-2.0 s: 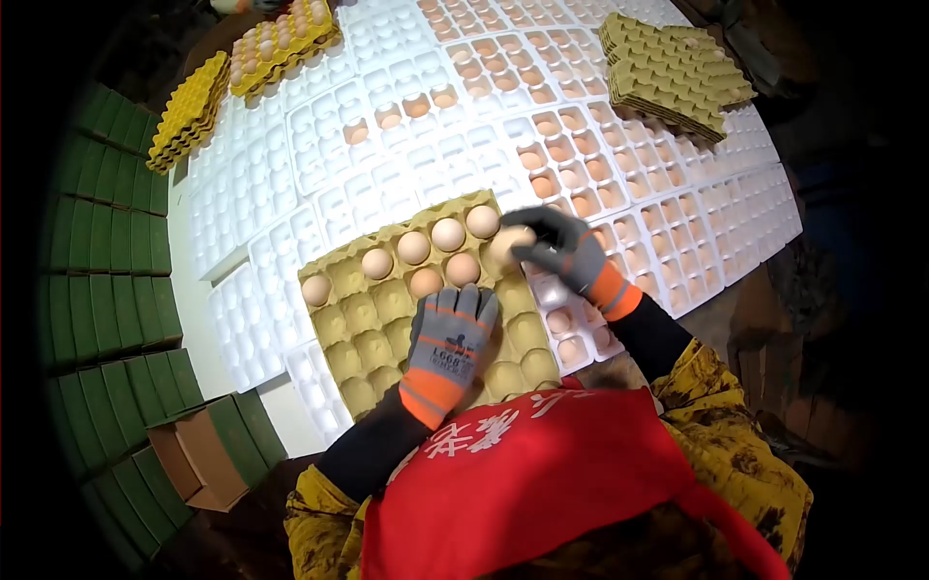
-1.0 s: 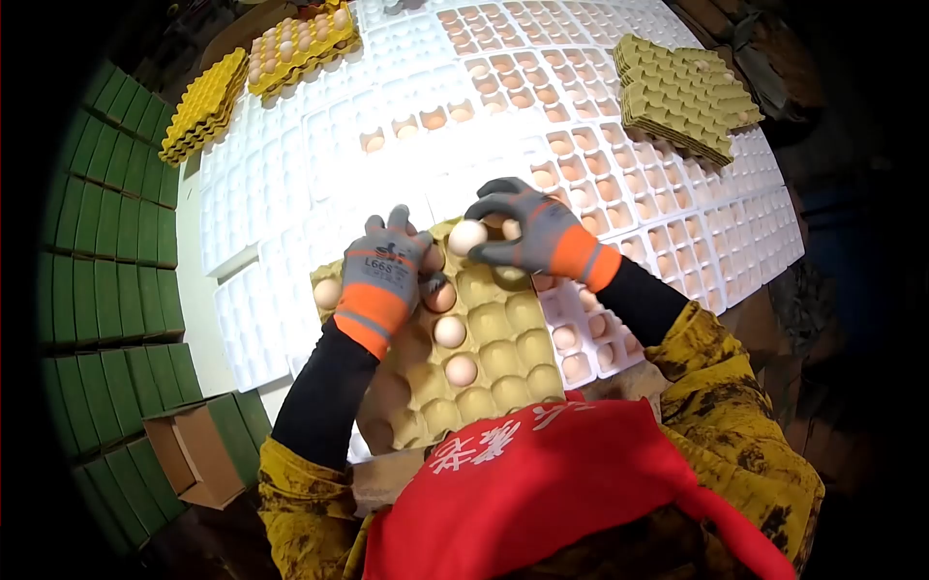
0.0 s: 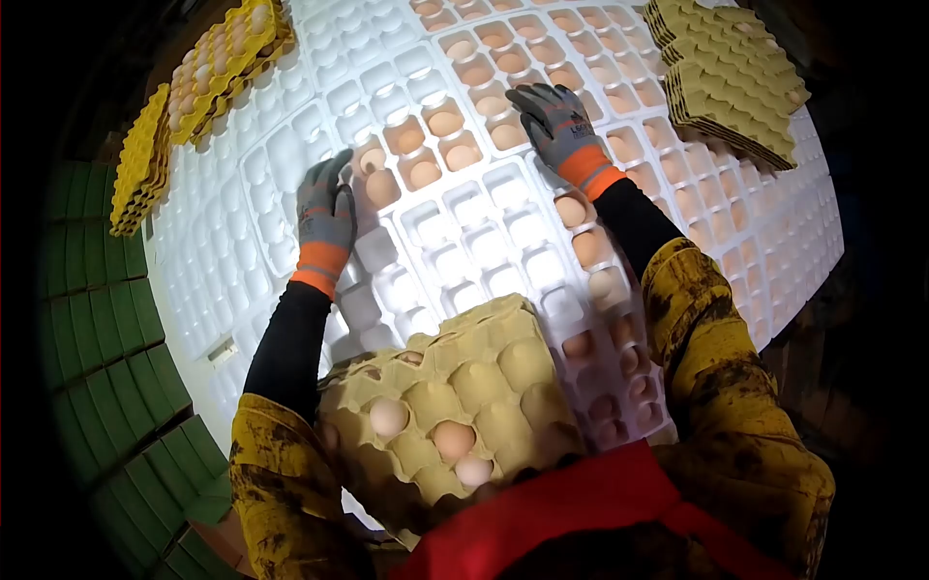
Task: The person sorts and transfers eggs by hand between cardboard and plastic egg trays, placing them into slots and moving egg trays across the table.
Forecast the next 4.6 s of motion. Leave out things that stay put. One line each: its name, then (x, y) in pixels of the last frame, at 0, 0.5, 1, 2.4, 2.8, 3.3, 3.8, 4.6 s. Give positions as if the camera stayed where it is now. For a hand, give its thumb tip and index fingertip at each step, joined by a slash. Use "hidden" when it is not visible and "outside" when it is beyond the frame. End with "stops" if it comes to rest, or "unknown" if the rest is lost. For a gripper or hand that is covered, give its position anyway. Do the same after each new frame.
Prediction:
olive cardboard egg tray: (453, 413) (453, 413) (453, 413) (453, 413) (453, 413) (453, 413) (453, 413) (460, 434)
pale brown egg: (328, 436) (328, 436) (328, 436) (306, 463) (331, 341) (426, 226) (379, 252) (379, 252)
pale brown egg: (388, 418) (388, 418) (388, 418) (382, 429) (478, 225) (426, 226) stops
brown egg: (453, 439) (453, 439) (453, 439) hidden (512, 221) hidden hidden (504, 187)
pinkish brown egg: (490, 497) (490, 497) (490, 497) (326, 505) (305, 387) hidden hidden hidden
left hand: (348, 190)/(349, 154) (289, 454)/(282, 417) (485, 561)/(460, 548) (299, 508)/(297, 475) (327, 379)/(306, 336) (402, 242)/(411, 230) (364, 229)/(363, 202) (377, 562)/(350, 523)
right hand: (526, 113)/(516, 84) (440, 261)/(415, 231) (370, 284)/(348, 257) (389, 477)/(373, 443) (469, 277)/(475, 224) (499, 192)/(488, 169) (461, 233)/(447, 201) (603, 472)/(601, 434)

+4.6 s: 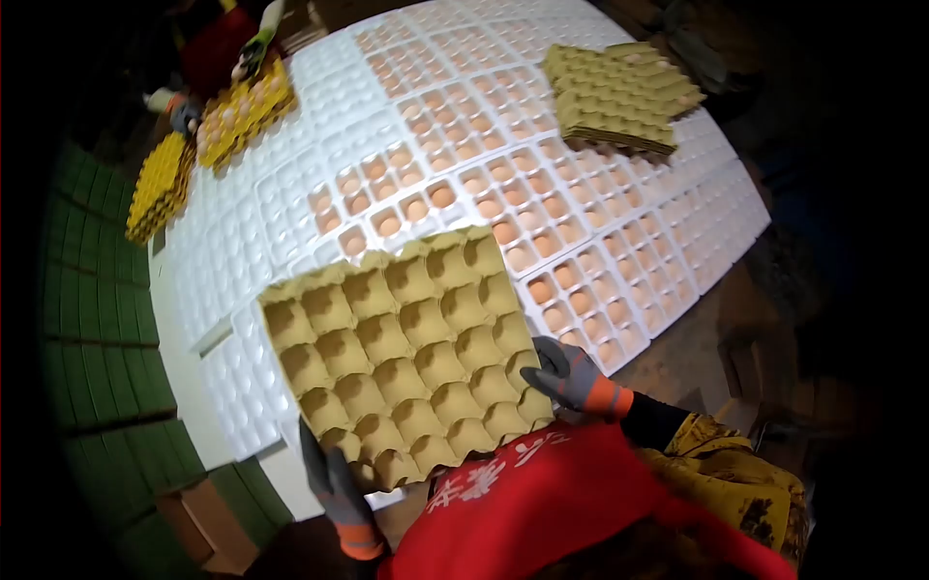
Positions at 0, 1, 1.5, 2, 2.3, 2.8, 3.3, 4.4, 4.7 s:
olive cardboard egg tray: (409, 355) (610, 88) stops
brown egg: hidden (509, 419) (511, 425) (523, 391) (526, 371) hidden hidden hidden hidden
brown egg: hidden (492, 393) (492, 393) (494, 396) (507, 362) (475, 243) hidden hidden hidden
pale brown egg: hidden (477, 365) (477, 365) (477, 365) (479, 370) (457, 251) (401, 248) stops
brown egg: hidden (433, 349) (433, 349) (433, 349) (433, 349) (433, 349) (433, 349) (407, 354) hidden
left hand: (326, 449)/(309, 418) (382, 455)/(362, 437) (476, 457)/(465, 432) (466, 422)/(456, 395) (421, 413)/(416, 384) (382, 345)/(358, 316) (330, 272)/(328, 258) (417, 366)/(410, 338) (419, 337)/(416, 309)
right hand: (529, 369)/(522, 341) (611, 146)/(611, 137) (524, 429)/(508, 406) (509, 403)/(496, 366) (501, 389)/(488, 359) (453, 268)/(452, 244) (423, 221)/(413, 217) (466, 318)/(457, 286) (462, 308)/(452, 272)

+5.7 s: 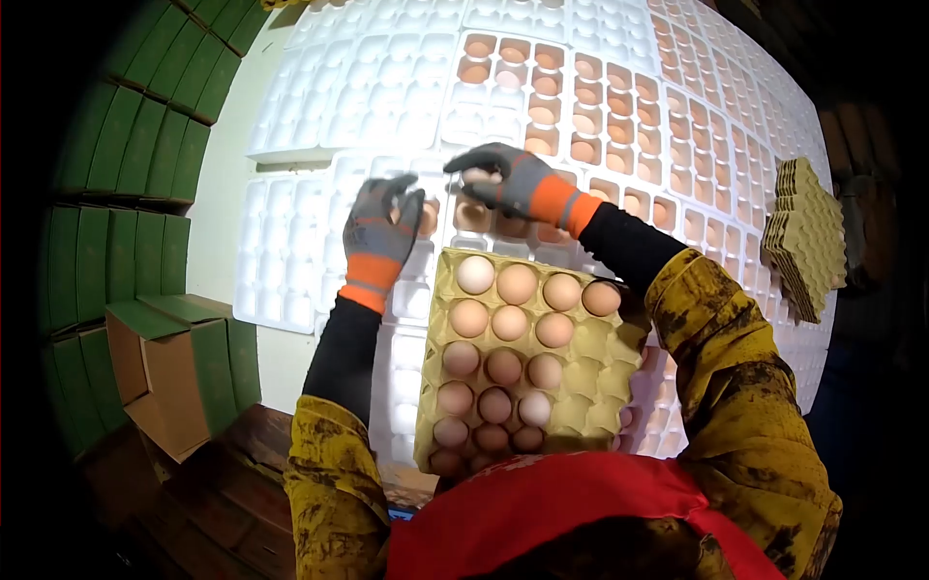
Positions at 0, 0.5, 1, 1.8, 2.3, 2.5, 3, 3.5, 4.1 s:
brown egg: (601, 299) (601, 299) (601, 299) (627, 290) (560, 284) (622, 246) hidden hidden hidden
left hand: (418, 200)/(414, 182) (321, 221)/(295, 199) (285, 260)/(271, 246) (545, 355)/(545, 323) (516, 345)/(517, 313) (516, 311)/(518, 293) (378, 365)/(381, 315) (486, 333)/(455, 315) (367, 273)/(343, 254)
right hand: (463, 193)/(449, 169) (407, 169)/(387, 144) (500, 174)/(475, 144) (637, 317)/(637, 273) (570, 321)/(570, 276) (618, 295)/(611, 265) (546, 300)/(514, 274) (474, 242)/(462, 186) (331, 218)/(313, 212)

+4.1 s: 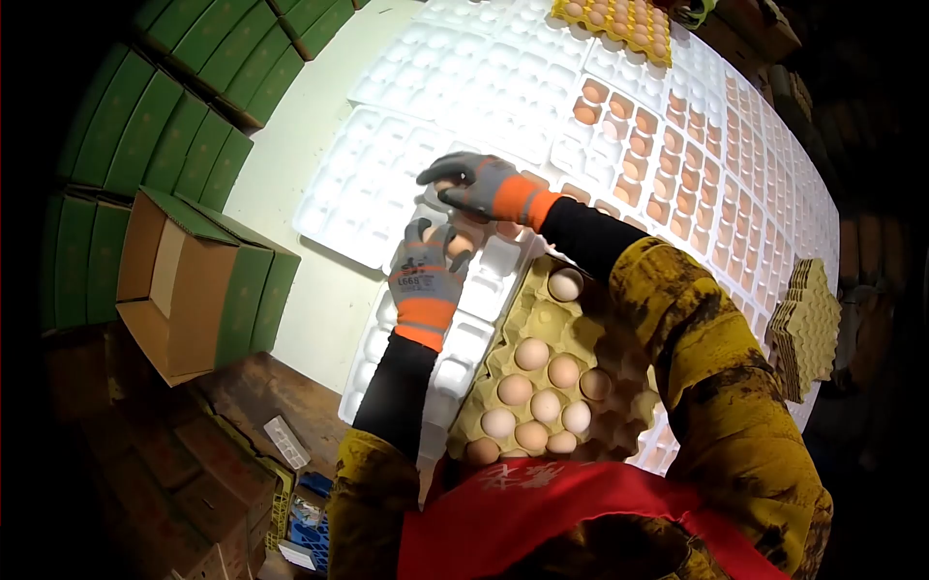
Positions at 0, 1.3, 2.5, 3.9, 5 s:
cream egg: (566, 284) (656, 360) hidden hidden hidden
white egg: (576, 418) (576, 418) (642, 360) hidden hidden
brown egg: (482, 452) (482, 452) (482, 452) (482, 452) (461, 449)
left hand: (462, 254)/(446, 230) (541, 376)/(554, 347) (541, 414)/(552, 397) (372, 323)/(362, 301) (471, 478)/(479, 451)
right hand: (446, 192)/(426, 180) (643, 371)/(638, 338) (641, 397)/(645, 352) (480, 363)/(463, 342) (616, 494)/(622, 464)

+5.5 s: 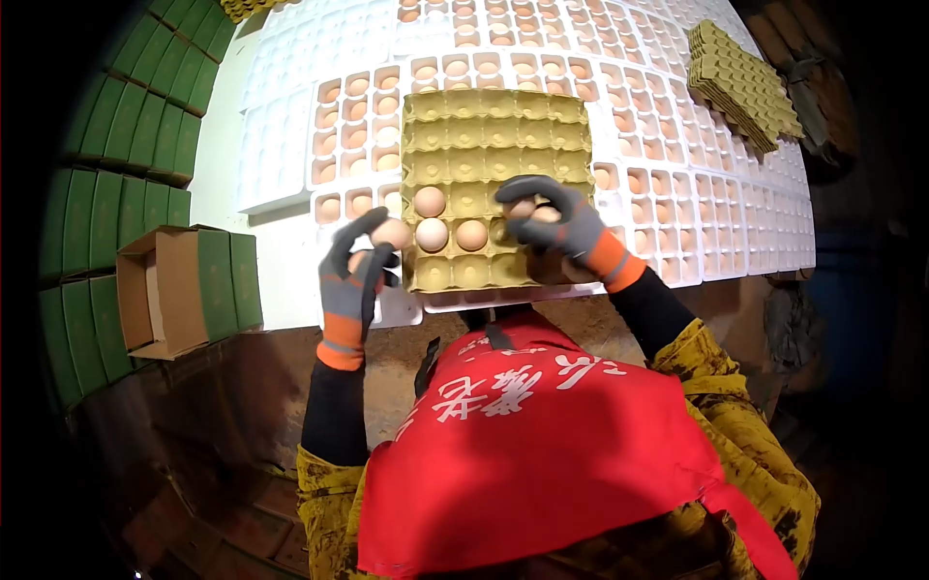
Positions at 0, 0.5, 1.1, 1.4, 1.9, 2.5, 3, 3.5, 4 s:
olive cardboard egg tray: (493, 186) (493, 186) (493, 186) (493, 186) (493, 186) (493, 186) (493, 186) (508, 167) (766, 58)
brown egg: (361, 262) (312, 290) hidden hidden hidden hidden hidden hidden hidden
brown egg: (472, 235) (383, 243) hidden hidden hidden hidden hidden hidden hidden
pale brown egg: (390, 235) (322, 264) hidden hidden hidden hidden hidden hidden hidden
cream egg: (431, 235) (431, 235) (431, 235) (431, 235) (431, 235) (323, 268) hidden hidden hidden
pinkish brown egg: (428, 202) (428, 202) (428, 202) (428, 202) (416, 204) (398, 208) (370, 311) hidden hidden
left hand: (392, 251)/(385, 217) (321, 269)/(304, 255) (354, 275)/(335, 259) (308, 297)/(300, 285) (347, 273)/(320, 259) (337, 277)/(311, 266) (316, 299)/(311, 288) (439, 234)/(401, 202) (487, 181)/(477, 154)
right hand: (516, 231)/(507, 197) (390, 246)/(375, 223) (331, 239)/(330, 241) (366, 284)/(352, 281) (442, 220)/(404, 212) (413, 223)/(387, 192) (391, 292)/(370, 272) (584, 224)/(613, 187) (807, 130)/(820, 120)

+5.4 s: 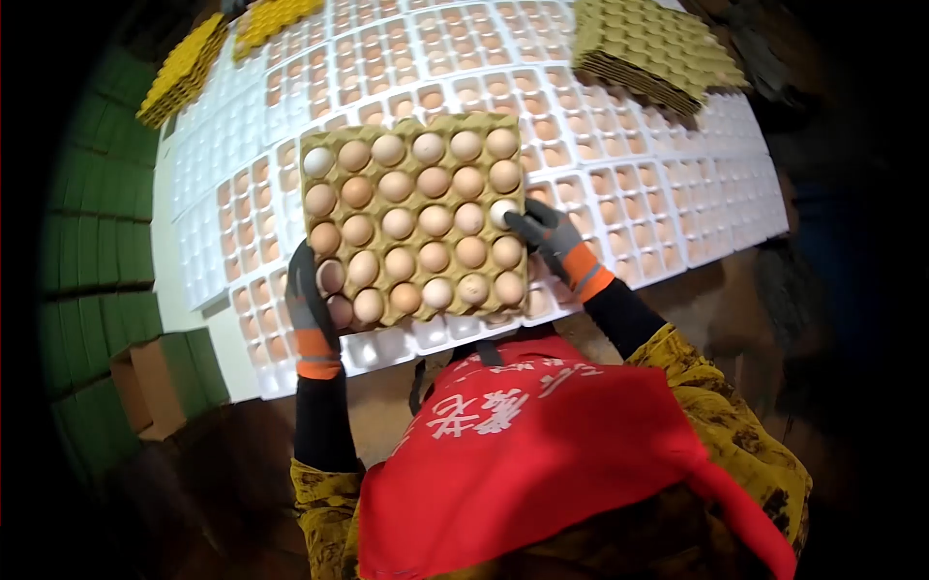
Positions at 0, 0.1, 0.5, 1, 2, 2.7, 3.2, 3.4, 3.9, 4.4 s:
olive cardboard egg tray: (415, 222) (488, 201) (592, 179) (585, 174) stops
handful of brown eggs: hidden hidden hidden (546, 249) (528, 216) (333, 189) (334, 189) (334, 189) hidden hidden
handful of brown eggs: hidden hidden hidden hidden (551, 186) (405, 167) stops
left hand: (321, 262)/(323, 239) (386, 237)/(388, 217) (524, 209)/(513, 193) (558, 255)/(559, 227) (530, 228)/(534, 201) (340, 194)/(320, 180) (292, 190)/(289, 176) (298, 186)/(293, 171) (537, 197)/(542, 170) (555, 186)/(554, 159)
right hand: (508, 214)/(506, 208) (576, 188)/(568, 183) (660, 157)/(654, 149) (636, 232)/(623, 205) (574, 217)/(567, 202) (389, 174)/(393, 154) (419, 134)/(417, 115) (433, 163)/(427, 132) (607, 207)/(596, 184) (589, 176)/(585, 156)

